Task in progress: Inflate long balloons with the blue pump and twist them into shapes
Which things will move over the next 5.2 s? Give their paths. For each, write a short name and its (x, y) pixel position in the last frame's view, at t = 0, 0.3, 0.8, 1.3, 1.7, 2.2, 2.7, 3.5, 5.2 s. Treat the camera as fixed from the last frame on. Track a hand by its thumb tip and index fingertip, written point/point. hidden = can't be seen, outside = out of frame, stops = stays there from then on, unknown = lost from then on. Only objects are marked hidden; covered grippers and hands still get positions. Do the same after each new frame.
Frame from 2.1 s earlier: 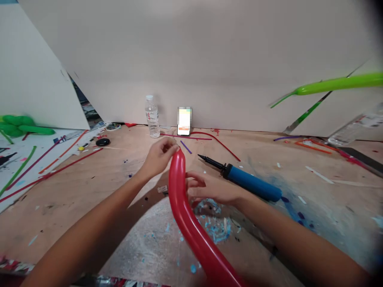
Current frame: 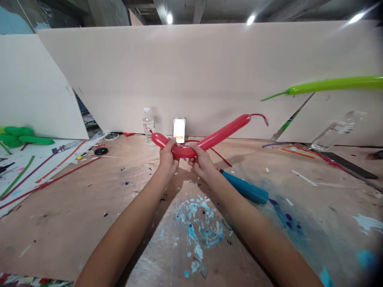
long red balloon: (203, 145) (224, 142) (215, 133) (217, 131) (219, 132) (217, 121) (212, 135) (211, 140) (184, 153)
left hand: (177, 138)/(173, 142) (176, 139)/(165, 134) (204, 167)/(195, 161) (212, 170)/(208, 182) (207, 158)/(208, 179) (198, 147)/(205, 161) (193, 148)/(194, 157) (191, 151)/(189, 154) (169, 133)/(170, 135)
right hand: (190, 144)/(191, 148) (204, 140)/(207, 144) (204, 139)/(202, 141) (215, 137)/(207, 142) (219, 137)/(208, 143) (205, 148)/(205, 136) (207, 143)/(207, 139) (215, 137)/(215, 135) (189, 150)/(189, 154)

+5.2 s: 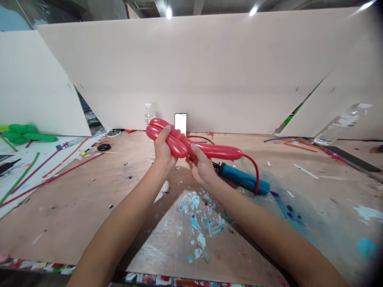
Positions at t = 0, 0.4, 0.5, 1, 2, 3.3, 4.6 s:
long red balloon: (187, 146) (195, 151) (191, 155) (178, 148) (178, 134) (191, 144) (189, 147)
left hand: (171, 126)/(172, 128) (170, 127)/(170, 131) (172, 127)/(171, 131) (157, 122)/(161, 115) (186, 126)/(185, 121) unknown
right hand: (191, 143)/(191, 147) (191, 152)/(193, 145) (190, 157)/(192, 148) unknown

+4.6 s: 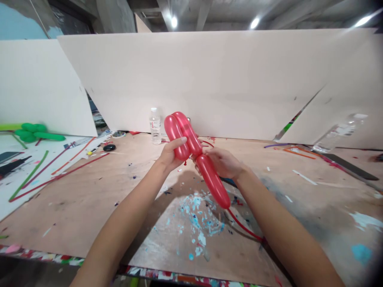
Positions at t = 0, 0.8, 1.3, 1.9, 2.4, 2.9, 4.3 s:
long red balloon: (193, 149) (184, 142) (195, 138) (196, 140) (195, 134) (199, 131) (208, 130)
left hand: (188, 139)/(197, 136) (189, 127)/(184, 130) (209, 139)/(207, 143) (203, 137)/(210, 145) (202, 137)/(205, 142) (198, 135)/(197, 139) (200, 149)/(204, 143)
right hand: (202, 150)/(194, 156) (190, 158)/(188, 156) (199, 154)/(194, 146) (200, 154)/(198, 158) (206, 146)/(206, 150) (205, 147)/(205, 150) (210, 143)/(212, 137)

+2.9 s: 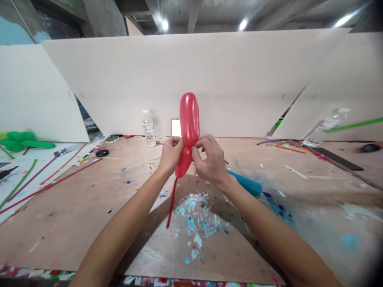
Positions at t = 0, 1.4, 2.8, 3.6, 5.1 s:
long red balloon: (189, 132) (198, 131) (187, 140) (184, 132) (187, 137)
left hand: (189, 136)/(188, 140) (191, 150)/(195, 144) (192, 148)/(192, 151) (193, 145)/(191, 145) (195, 143)/(198, 148)
right hand: (196, 147)/(196, 151) (200, 144)/(202, 138) (190, 148)/(188, 149) (192, 146)/(192, 155) (191, 147)/(190, 148)

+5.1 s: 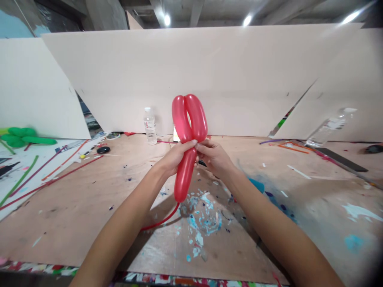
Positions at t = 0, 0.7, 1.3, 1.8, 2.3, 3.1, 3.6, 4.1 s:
long red balloon: (190, 136) (189, 137) (191, 135) (190, 141) (197, 136) (207, 147) (209, 160) (212, 154)
left hand: (198, 141)/(201, 146) (198, 139)/(199, 143) (199, 146)/(197, 148) (193, 149)/(193, 150) (197, 149)/(201, 143) (197, 156)/(200, 151) (197, 161)/(200, 158) (202, 161)/(205, 156)
right hand: (195, 145)/(193, 147) (196, 146)/(202, 154) (198, 150)/(198, 154) (195, 152)/(192, 152) (200, 148)/(198, 149) (202, 147)/(205, 152) unknown

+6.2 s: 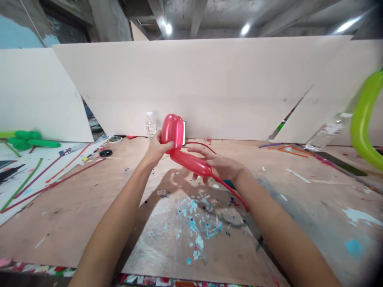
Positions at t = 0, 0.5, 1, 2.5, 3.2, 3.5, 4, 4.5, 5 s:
long red balloon: (178, 145) (184, 145) (195, 151) (189, 152) (184, 149) (180, 148) (186, 155) (185, 147) (195, 146)
left hand: (174, 143)/(171, 133) (182, 149)/(180, 141) (186, 162)/(192, 156) (182, 151)/(183, 149) (177, 147)/(177, 146) (172, 146)/(174, 141) (180, 153)/(179, 149) (179, 145)/(179, 142) (183, 147)/(180, 145)
right hand: (204, 163)/(188, 150) (201, 143)/(199, 144) (200, 147)/(204, 139) (208, 151)/(205, 144) (208, 144)/(210, 147) (212, 141)/(207, 140) (209, 143)/(206, 142) (216, 135)/(216, 130) (204, 144)/(223, 122)

